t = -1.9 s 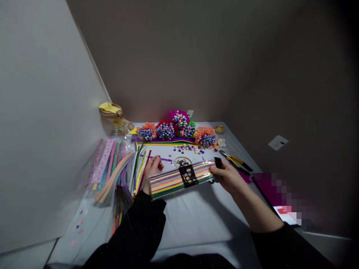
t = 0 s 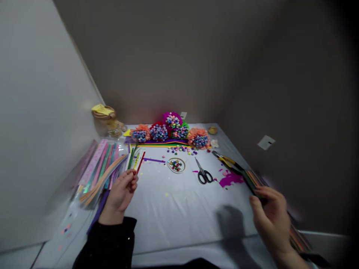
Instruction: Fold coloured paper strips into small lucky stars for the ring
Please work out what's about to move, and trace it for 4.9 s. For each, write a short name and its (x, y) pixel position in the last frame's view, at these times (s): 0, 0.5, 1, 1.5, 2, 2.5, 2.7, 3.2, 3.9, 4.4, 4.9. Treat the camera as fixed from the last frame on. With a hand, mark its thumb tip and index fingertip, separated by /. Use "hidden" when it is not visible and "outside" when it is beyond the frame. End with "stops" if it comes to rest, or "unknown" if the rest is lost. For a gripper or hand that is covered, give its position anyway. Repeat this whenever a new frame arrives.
plastic pack of multicoloured paper strips with black label: (272, 207) (264, 193) stops
bunch of peach and lavender paper strips: (103, 178) (103, 178) (103, 178) (103, 178) (103, 178) (103, 178) (107, 176) (105, 161) (154, 176) (161, 175) (176, 170)
left hand: (135, 173)/(134, 172) (186, 226)/(185, 224) (178, 162)/(177, 161) (179, 167)/(179, 166) (172, 166)/(172, 162) (112, 199)/(111, 191) (116, 187)/(114, 185) (107, 168)/(107, 169) (151, 184)/(152, 177) (163, 184)/(158, 172) (168, 188)/(168, 176)
right hand: (247, 194)/(250, 189) (190, 185)/(188, 186) (185, 164)/(184, 164) (183, 167)/(181, 168) (183, 164)/(182, 166) (181, 168)/(180, 169) (182, 169)/(180, 169) (181, 173)/(178, 174) (162, 170)/(159, 170) (171, 167)/(169, 169) (193, 160)/(190, 159)

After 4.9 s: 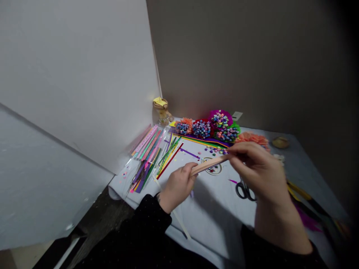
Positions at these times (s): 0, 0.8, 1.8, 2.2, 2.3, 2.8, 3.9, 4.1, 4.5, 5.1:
bunch of peach and lavender paper strips: (208, 164) (144, 144) (143, 140) stops
bunch of shiny blue strips with white backs: (181, 224) (181, 224) (172, 211) (190, 176) (196, 160) (209, 155) (208, 162) (205, 161) (179, 143) (170, 152)
single shiny blue strip with white back: hidden hidden hidden hidden hidden hidden (223, 165) (227, 162) (233, 157) (212, 160)
left hand: (195, 175)/(197, 165) (143, 145)/(141, 148) (164, 201)/(168, 198) (182, 175)/(184, 175) (192, 165)/(193, 164) (204, 167)/(203, 164) (202, 170)/(206, 165) (199, 165)/(201, 161) (176, 148)/(174, 144) (216, 171)/(218, 159)
right hand: (230, 157)/(226, 154) (222, 149)/(220, 149) (224, 148)/(221, 150) (218, 151)/(215, 153) (217, 154)/(214, 153) (223, 159)/(222, 160) (242, 160)/(249, 156) (253, 160)/(262, 157) (266, 162)/(278, 161) (225, 168)/(225, 167)

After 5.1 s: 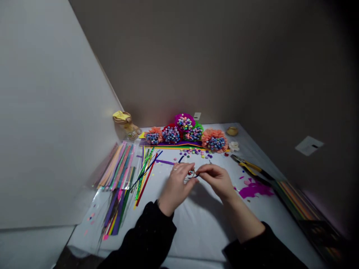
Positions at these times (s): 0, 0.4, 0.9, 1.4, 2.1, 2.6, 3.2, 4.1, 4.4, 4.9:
single shiny blue strip with white back: (188, 167) (185, 169) (186, 173) (186, 174) (189, 175) (181, 175) (184, 170) (197, 209) stops
left hand: (194, 178)/(193, 165) (178, 175)/(179, 174) (186, 174)/(187, 173) (186, 176)/(188, 172) (187, 175)/(188, 176) (186, 176)/(183, 168) (188, 180)/(189, 176) (188, 175)/(189, 179) stops
right hand: (201, 172)/(200, 170) (197, 172)/(193, 170) (193, 176)/(186, 173) (193, 174)/(188, 171) (190, 175)/(192, 176) (187, 177)/(186, 176) (195, 174)/(195, 174) (189, 175)/(192, 178) stops

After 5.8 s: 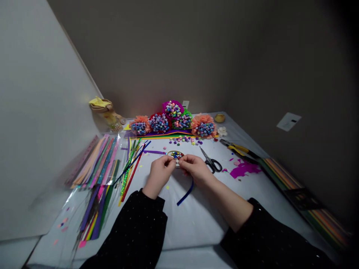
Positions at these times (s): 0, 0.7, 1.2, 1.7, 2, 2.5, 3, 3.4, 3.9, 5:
single shiny blue strip with white back: (191, 187) (189, 189) (189, 189) (185, 175) (183, 180) (181, 156) (180, 164) (183, 170) (180, 170) (184, 165)
left hand: (174, 162)/(176, 165) (175, 161)/(177, 164) (178, 162)/(180, 165) (175, 160)/(174, 163) (172, 159)/(170, 163) (166, 158)/(168, 160) (172, 161)/(174, 163) (173, 161)/(175, 163) (173, 162)/(175, 163) (180, 163)/(182, 166)
right hand: (178, 162)/(181, 164) (182, 161)/(184, 164) (180, 162)/(183, 165) (183, 163)/(178, 163) (178, 173)/(173, 175) (181, 166)/(180, 163) (178, 165)/(180, 164) (183, 155)/(181, 157) (176, 169)/(181, 173) (180, 161)/(183, 155)

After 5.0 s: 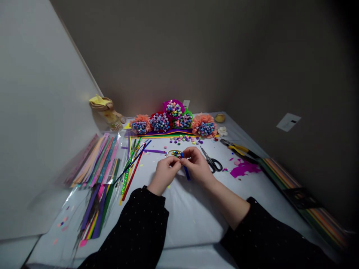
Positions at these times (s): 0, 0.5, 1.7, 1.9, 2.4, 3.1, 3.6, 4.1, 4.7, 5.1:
single shiny blue strip with white back: (185, 164) (197, 155) (183, 155) (189, 154) (184, 151) (188, 150) (183, 151) stops
left hand: (180, 162)/(182, 166) (180, 174)/(182, 178) (177, 159)/(179, 162) (180, 162)/(183, 163) (179, 160)/(180, 164) (179, 160)/(181, 164) (179, 160)/(179, 163) (179, 160)/(180, 163) (178, 162)/(180, 165) (180, 164)/(182, 167)
right hand: (181, 160)/(184, 155) (212, 139)/(210, 135) (180, 162)/(182, 163) (185, 153)/(187, 157) (182, 160)/(183, 160) (184, 156)/(188, 161) (182, 159)/(185, 164) (182, 159)/(185, 163) (181, 162)/(185, 165) (184, 158)/(186, 163)

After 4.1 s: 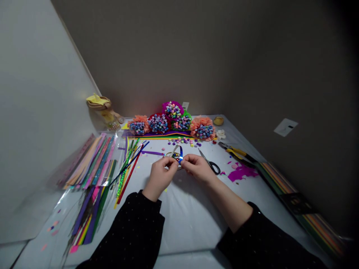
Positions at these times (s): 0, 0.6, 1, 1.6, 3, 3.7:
single shiny blue strip with white back: (181, 154) (180, 155) (182, 157) (178, 155) (173, 155) (175, 156)

